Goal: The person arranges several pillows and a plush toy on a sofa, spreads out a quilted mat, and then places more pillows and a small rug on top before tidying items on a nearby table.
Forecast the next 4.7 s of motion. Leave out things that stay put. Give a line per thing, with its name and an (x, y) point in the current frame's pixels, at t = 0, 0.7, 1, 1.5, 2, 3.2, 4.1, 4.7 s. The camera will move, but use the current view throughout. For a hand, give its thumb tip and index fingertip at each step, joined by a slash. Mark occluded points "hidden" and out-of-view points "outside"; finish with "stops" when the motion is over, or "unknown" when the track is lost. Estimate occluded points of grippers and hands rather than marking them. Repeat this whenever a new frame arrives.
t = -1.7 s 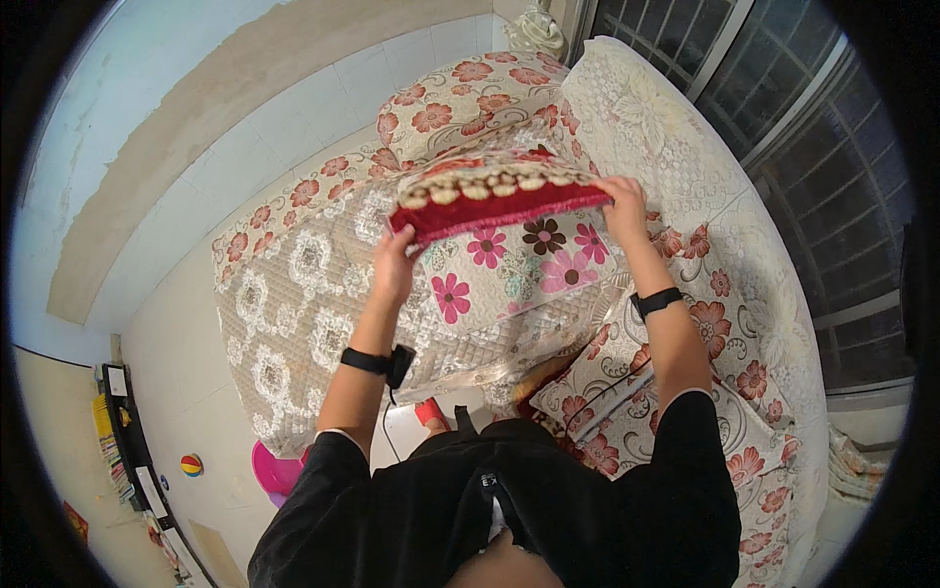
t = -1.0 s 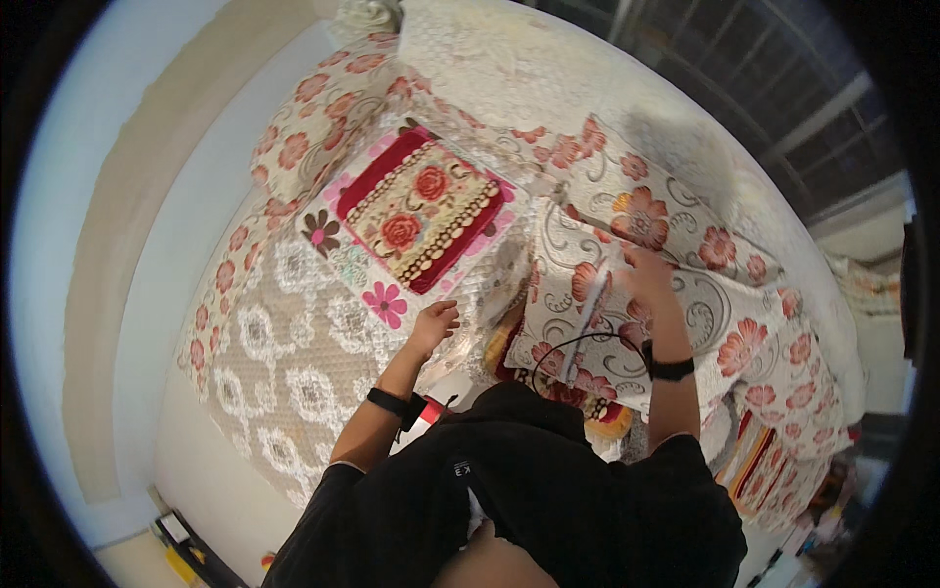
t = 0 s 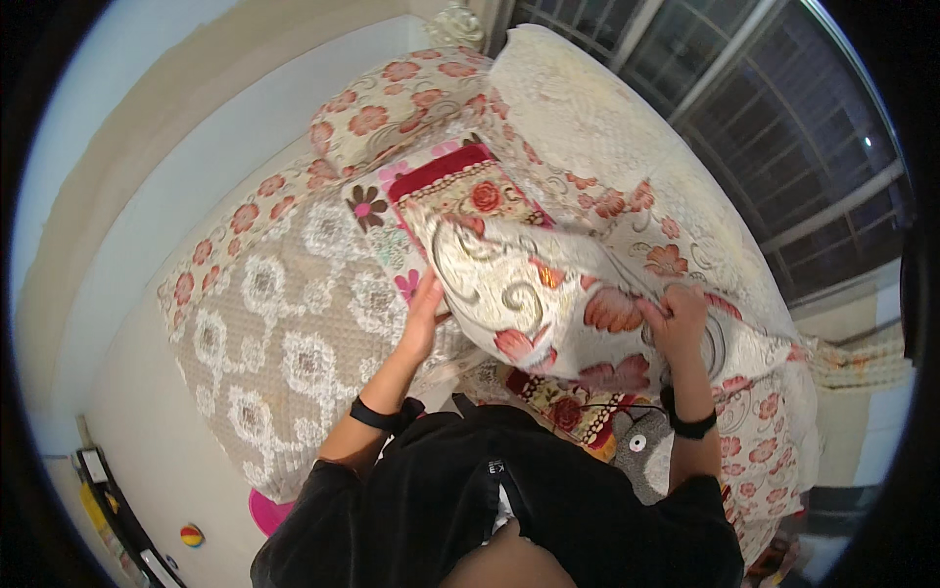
large floral pillow: (580, 309) (390, 312) (382, 311) (383, 311) (375, 320) (535, 139) (550, 151) (550, 151)
left hand: (436, 282)/(439, 263) (304, 363)/(289, 353) (355, 352)/(327, 343) (397, 312)/(400, 324) (407, 366)/(407, 372) (520, 198)/(495, 185) (506, 284)/(498, 275) (498, 419)/(495, 410)
right hand: (636, 303)/(670, 313) (422, 338)/(424, 326) (412, 295)/(412, 276) (443, 237)/(450, 232) (436, 269)/(452, 264) (593, 136)/(601, 138) (580, 318)/(582, 308) (587, 476)/(594, 469)

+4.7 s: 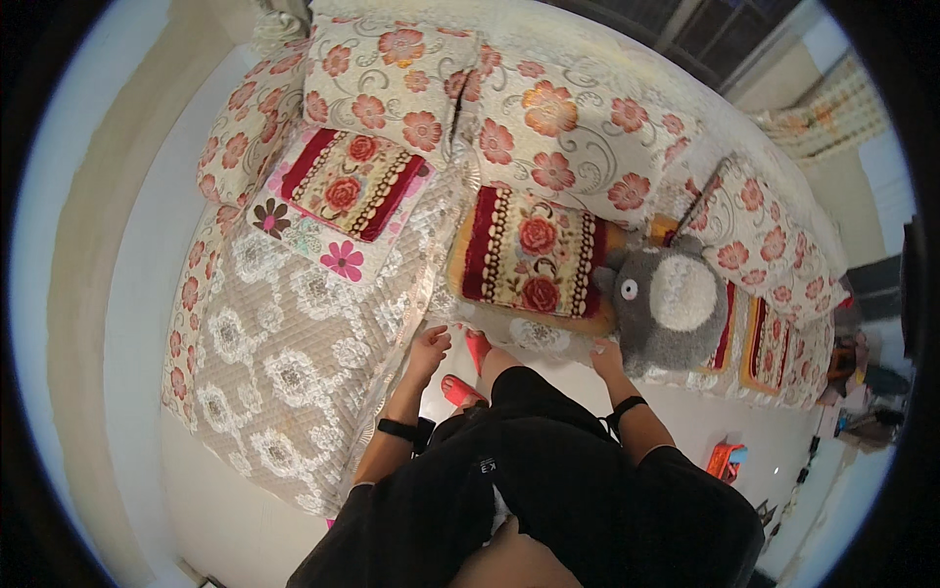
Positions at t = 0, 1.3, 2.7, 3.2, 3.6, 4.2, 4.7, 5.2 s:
grey Totoro plush toy: (668, 304) (664, 311) (339, 323) (343, 294) (308, 251) (275, 137) (294, 130) (294, 130)
left hand: (449, 333)/(447, 326) (638, 325)/(628, 325) (324, 428)/(318, 431) (358, 329)/(330, 335) (301, 274)/(277, 287) (267, 224)/(233, 235) (357, 368)/(344, 386) (431, 464)/(423, 481)
right hand: (593, 351)/(598, 340) (705, 324)/(714, 314) (448, 293)/(445, 260) (380, 280)/(362, 242) (329, 233)/(326, 196) (274, 97)/(276, 78) (342, 197)/(334, 194) (344, 345)/(332, 341)

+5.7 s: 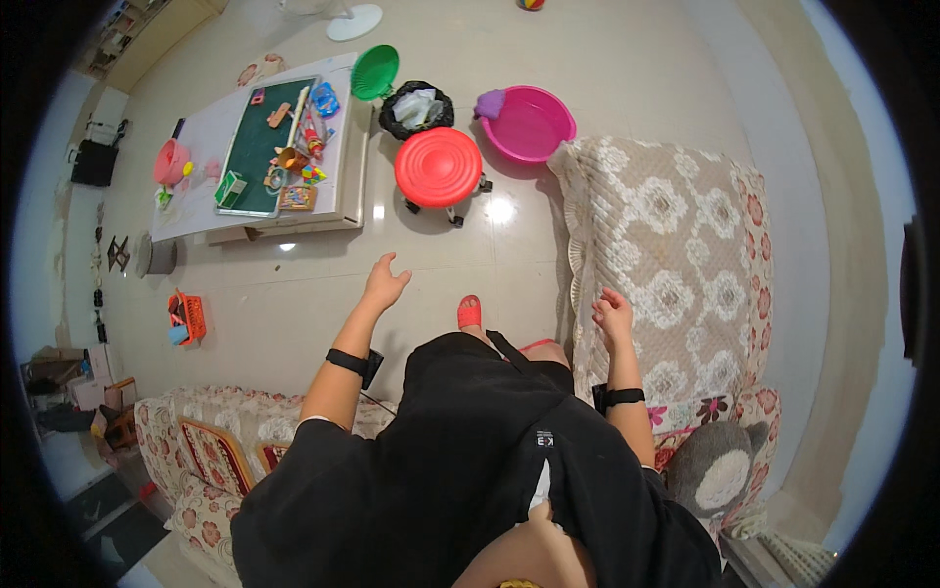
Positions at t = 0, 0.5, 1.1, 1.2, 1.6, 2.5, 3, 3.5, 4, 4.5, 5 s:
green lidded trash bin with black liner: (417, 112) (417, 112) (417, 112) (417, 112) (417, 112) (423, 112) (419, 84) (416, 75) stops
red rolling stool: (438, 168) (438, 168) (438, 168) (438, 168) (438, 168) (438, 168) (438, 168) (438, 168) (438, 168) (441, 191) (455, 245)
left hand: (410, 273)/(393, 255) (409, 205)/(392, 194) (376, 121)/(362, 134) (370, 115)/(357, 129) (351, 88)/(349, 97) (365, 63)/(347, 58) (362, 66)/(348, 61) (371, 92)/(362, 93) (370, 105)/(361, 106) (373, 110)/(364, 112) (360, 120)/(350, 120)
right hand: (600, 302)/(603, 290) (600, 226)/(601, 218) (532, 118)/(532, 117) (516, 113)/(515, 113) (455, 106)/(457, 108) (437, 114)/(440, 117) (437, 84)/(437, 85) (425, 74)/(428, 76) (403, 111)/(410, 109) (424, 154)/(423, 143) (451, 179)/(449, 177)

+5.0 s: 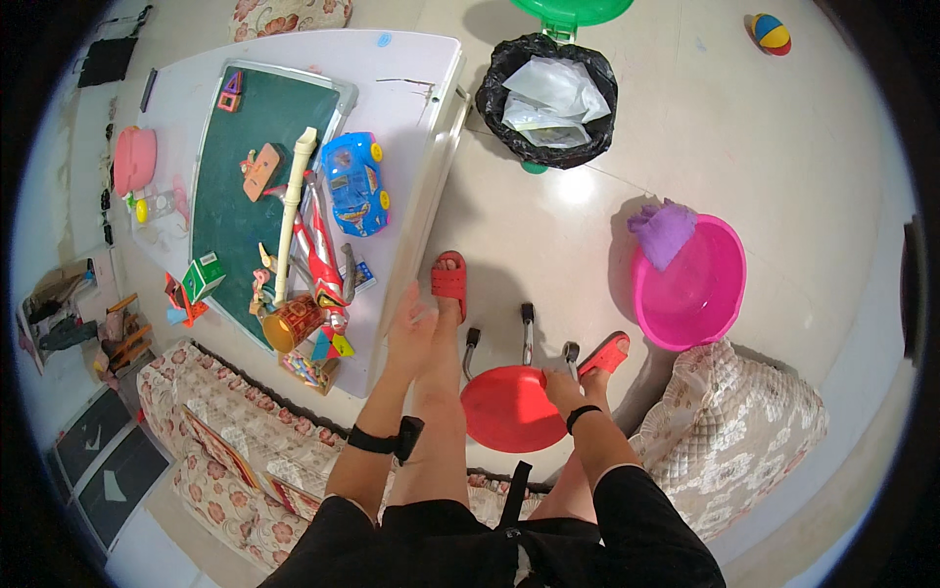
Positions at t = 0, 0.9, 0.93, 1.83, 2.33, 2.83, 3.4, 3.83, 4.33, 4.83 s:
red rolling stool: (514, 409) (496, 360) stops
left hand: (434, 314)/(415, 285) (384, 348)/(391, 331) (384, 349)/(391, 332) (383, 383)/(388, 378) (336, 437)/(329, 431) (290, 454)/(280, 443) (289, 362)/(279, 351) (269, 346)/(260, 333) (279, 330)/(254, 308) (265, 309)/(259, 304)
right hand: (547, 384)/(547, 370) (407, 270)/(381, 264) (408, 270)/(380, 265) (434, 411)/(426, 396) (389, 411)/(373, 399) (383, 398)/(383, 387) (385, 413)/(363, 402) (369, 413)/(352, 399) (362, 411)/(347, 395) (275, 395)/(275, 386)

